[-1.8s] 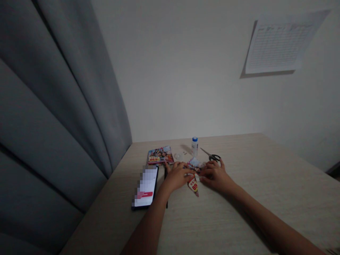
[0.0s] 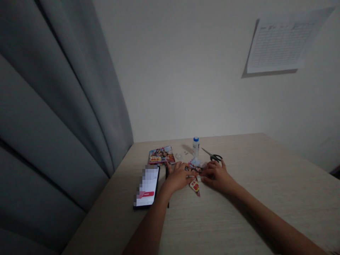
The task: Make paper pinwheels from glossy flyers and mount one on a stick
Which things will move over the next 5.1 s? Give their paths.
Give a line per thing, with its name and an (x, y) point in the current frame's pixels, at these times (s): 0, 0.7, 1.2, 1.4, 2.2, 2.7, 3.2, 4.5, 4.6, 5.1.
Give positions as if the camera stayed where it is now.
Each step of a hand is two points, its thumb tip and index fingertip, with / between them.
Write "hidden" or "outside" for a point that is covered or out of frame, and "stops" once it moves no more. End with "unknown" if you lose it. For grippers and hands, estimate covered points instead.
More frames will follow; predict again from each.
left hand: (194, 179)/(198, 176) (195, 178)/(197, 171) (194, 179)/(198, 175) (195, 178)/(198, 176) (193, 178)/(195, 169) (190, 179)/(196, 168) (191, 173)/(192, 164) (193, 177)/(190, 161) stops
right hand: (202, 179)/(201, 177) (202, 179)/(201, 177) (202, 179)/(200, 177) (202, 179)/(200, 177) (202, 178)/(200, 177) (206, 172)/(201, 170) (206, 179)/(201, 173) (201, 180)/(199, 173) stops

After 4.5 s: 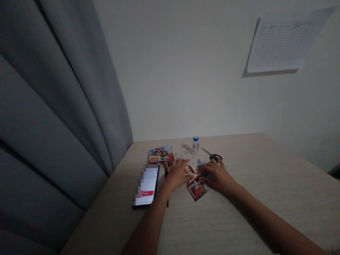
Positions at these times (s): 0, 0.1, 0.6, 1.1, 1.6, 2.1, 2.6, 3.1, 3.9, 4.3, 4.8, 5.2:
glue bottle with blue cap: (195, 147) (195, 147) (195, 147) (195, 147) (195, 147) (195, 147) (195, 147) (195, 147) (197, 147) (206, 146) (211, 156) (201, 164)
right hand: (201, 179)/(198, 173) (201, 180)/(197, 174) (202, 180)/(197, 177) (203, 180)/(197, 177) (202, 180)/(198, 176) (203, 180)/(198, 176) (202, 181)/(198, 174) (205, 158)/(200, 152) (203, 152)/(194, 147) (211, 152)/(203, 145) (208, 160)/(208, 159) (200, 169)/(204, 169)

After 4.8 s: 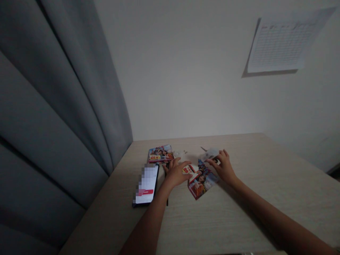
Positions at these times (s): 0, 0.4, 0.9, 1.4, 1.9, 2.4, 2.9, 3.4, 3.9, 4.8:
glue bottle with blue cap: (211, 155) (201, 164) (202, 161) (208, 157) (206, 153) (200, 148) (198, 147) stops
right hand: (207, 160)/(208, 159) (199, 168)/(203, 168) (200, 168)/(203, 167) (207, 162)/(206, 150) (210, 156)/(206, 149) (202, 151)/(198, 147) (200, 152)/(194, 148) (203, 172)/(199, 170) (203, 191)/(198, 184) (203, 181)/(198, 182)

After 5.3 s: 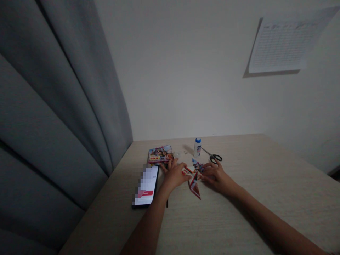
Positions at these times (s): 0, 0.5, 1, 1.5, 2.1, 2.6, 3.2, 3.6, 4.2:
left hand: (191, 178)/(187, 168) (191, 179)/(190, 166) (191, 178)/(195, 172) (191, 178)/(195, 173) (192, 178)/(196, 173) (193, 178)/(196, 175) (191, 179)/(195, 172) stops

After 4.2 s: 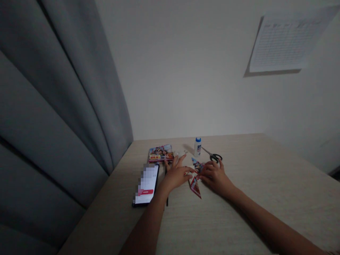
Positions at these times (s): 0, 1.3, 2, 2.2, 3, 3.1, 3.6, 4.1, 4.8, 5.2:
glue bottle with blue cap: (198, 147) (198, 147) (198, 147) (198, 147) (198, 147) (198, 147) (198, 147) (198, 147) (203, 142) (206, 157)
left hand: (191, 177)/(194, 171) (193, 177)/(195, 173) (194, 178)/(195, 175) (194, 178)/(196, 174) (191, 182)/(194, 168) (190, 180)/(194, 167) (191, 170)/(190, 161) (191, 170)/(188, 163) (191, 175)/(191, 171) (191, 176)/(191, 172)
right hand: (199, 177)/(198, 177) (200, 177)/(199, 177) (200, 177)/(199, 177) (200, 176)/(199, 178) (203, 173)/(199, 172) (204, 173)/(200, 171) (205, 177)/(200, 175) (203, 157)/(197, 151) (209, 150)/(199, 142) (206, 161)/(202, 152)

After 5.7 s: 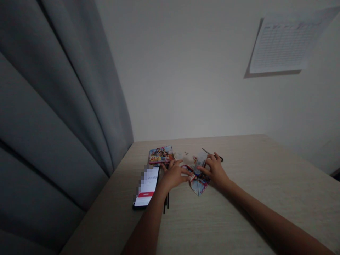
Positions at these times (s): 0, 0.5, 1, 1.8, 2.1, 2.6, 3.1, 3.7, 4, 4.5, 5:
glue bottle with blue cap: (201, 163) (200, 163) (207, 158) (208, 151) (205, 152) stops
right hand: (198, 167)/(202, 168) (198, 167)/(201, 167) (205, 163)/(204, 152) (208, 158)/(203, 152) (208, 159)/(201, 154) (209, 163)/(204, 154) (204, 190)/(199, 183) (206, 182)/(196, 179) (203, 180)/(199, 180) (202, 174)/(204, 177) (201, 173)/(205, 175)

